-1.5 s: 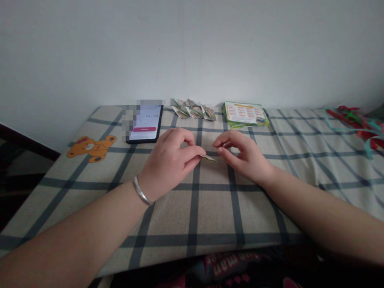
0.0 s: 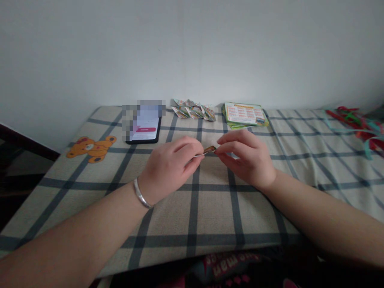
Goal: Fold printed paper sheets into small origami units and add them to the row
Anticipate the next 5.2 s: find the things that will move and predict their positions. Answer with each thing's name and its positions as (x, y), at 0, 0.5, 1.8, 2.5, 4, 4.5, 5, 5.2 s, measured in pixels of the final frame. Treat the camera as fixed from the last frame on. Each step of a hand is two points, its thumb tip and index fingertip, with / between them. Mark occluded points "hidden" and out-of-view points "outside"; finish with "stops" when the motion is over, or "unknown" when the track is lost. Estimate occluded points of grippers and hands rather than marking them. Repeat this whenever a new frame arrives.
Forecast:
folded printed paper sheet: (206, 152) (206, 153) (206, 158) (206, 159) (207, 157) (205, 160) (203, 156) (203, 157)
left hand: (199, 155)/(201, 155) (200, 157)/(202, 160) (202, 160)/(201, 163) (204, 161)/(202, 163) (204, 159)/(203, 161) (206, 161)/(205, 162) (202, 158)/(199, 160) (202, 159)/(198, 161)
right hand: (220, 155)/(218, 155) (216, 157)/(213, 155) (213, 160)/(213, 160) stops

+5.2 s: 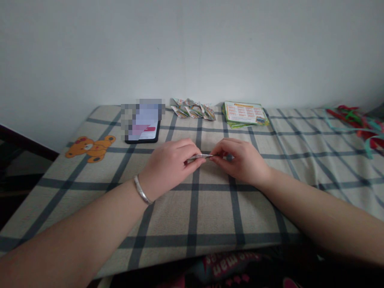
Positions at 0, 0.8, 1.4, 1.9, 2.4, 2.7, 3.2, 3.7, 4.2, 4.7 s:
folded printed paper sheet: (202, 156) (208, 142) (198, 157) (198, 153) (202, 157) (200, 154) (197, 153) (198, 158) stops
left hand: (202, 159)/(198, 160) (192, 149)/(189, 155) (202, 157)/(197, 160) (202, 155)/(200, 158) stops
right hand: (213, 159)/(214, 159) (219, 144)/(220, 146) (210, 158)/(211, 159) (212, 155)/(213, 156) (213, 150)/(213, 158) (211, 156)/(212, 157) (213, 157)/(214, 158) (212, 161)/(212, 162) (215, 162)/(214, 161) (216, 160)/(214, 160)

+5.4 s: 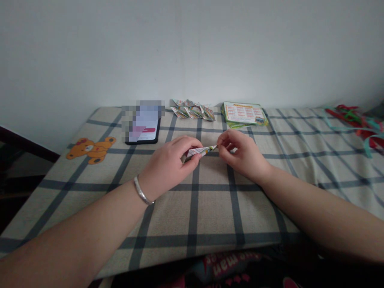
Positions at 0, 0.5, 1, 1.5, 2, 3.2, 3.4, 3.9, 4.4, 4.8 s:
folded printed paper sheet: (199, 151) (201, 161) (207, 166) (206, 153) (203, 151) (203, 159) (202, 158) (200, 157) stops
left hand: (198, 154)/(201, 150) (197, 159)/(207, 157) (199, 159)/(206, 160) (194, 151)/(194, 153) (193, 152)/(195, 152) (202, 157)/(200, 161) stops
right hand: (220, 149)/(218, 148) (217, 149)/(216, 149) (217, 148)/(214, 146) (225, 153)/(212, 149) (216, 155)/(213, 153) (212, 153)/(212, 161) (211, 159)/(210, 159) (213, 160)/(213, 161) (211, 162)/(211, 161) (210, 162)/(210, 161)

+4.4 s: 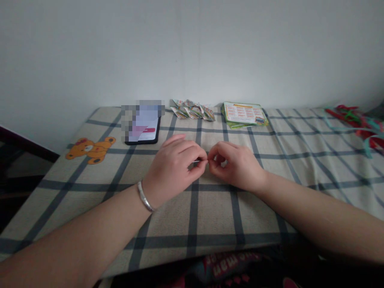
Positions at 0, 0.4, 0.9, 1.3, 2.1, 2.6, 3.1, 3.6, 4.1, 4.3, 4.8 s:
folded printed paper sheet: (199, 161) (200, 159) (205, 159) (205, 157) (200, 147) (200, 153) (203, 151) (206, 150) stops
left hand: (203, 158)/(203, 163) (203, 157)/(202, 163) (199, 157)/(199, 164) (199, 156)/(200, 160) (193, 145)/(194, 143) (193, 146)/(201, 139) (196, 151)/(201, 141) (197, 151)/(200, 139) (201, 159)/(205, 141) stops
right hand: (212, 163)/(211, 162) (211, 163)/(210, 162) (214, 163)/(212, 160) (216, 161)/(214, 159) (217, 148)/(219, 145) (210, 155)/(209, 148) (208, 156)/(211, 153) (210, 155)/(210, 153) (209, 158)/(212, 155) (209, 159)/(212, 155) (212, 156)/(214, 150)

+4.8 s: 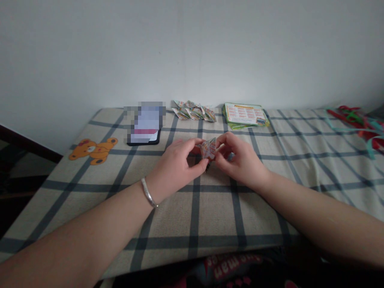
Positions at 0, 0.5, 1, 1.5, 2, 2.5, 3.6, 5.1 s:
folded printed paper sheet: (208, 150) (208, 150) (208, 150) (209, 153) (207, 157) (207, 155) (205, 158) (202, 159)
left hand: (205, 160)/(205, 143) (205, 162)/(205, 144) (204, 158)/(205, 144) (203, 159)/(205, 147) (203, 157)/(203, 150) (202, 161)/(205, 145) (197, 155)/(202, 153) (195, 159)/(197, 160)
right hand: (214, 157)/(215, 151) (212, 158)/(210, 149) (212, 154)/(215, 150) (212, 155)/(214, 152) (210, 157)/(217, 157) (211, 156)/(216, 155) (215, 158)/(214, 159) (214, 166)/(203, 165)

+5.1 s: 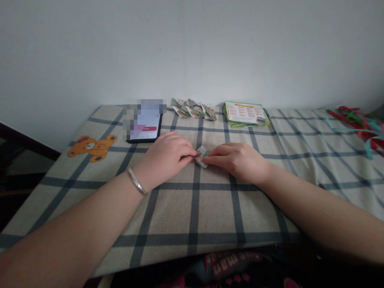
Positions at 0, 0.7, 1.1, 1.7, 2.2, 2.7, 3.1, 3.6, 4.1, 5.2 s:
left hand: (195, 157)/(197, 157) (193, 156)/(194, 158) (191, 157)/(192, 160) (198, 163)/(200, 161) (195, 162)/(197, 162) (195, 160)/(195, 163) (194, 160)/(195, 163) (193, 164)/(197, 162) (190, 166)/(192, 165) (196, 166)/(193, 162)
right hand: (214, 163)/(203, 162) (212, 165)/(202, 163) (212, 164)/(204, 164) (212, 163)/(205, 162) (212, 164)/(205, 162) (212, 163)/(202, 156) (211, 164)/(201, 154) (209, 162)/(201, 149) (210, 162)/(205, 159) (211, 162)/(213, 161)

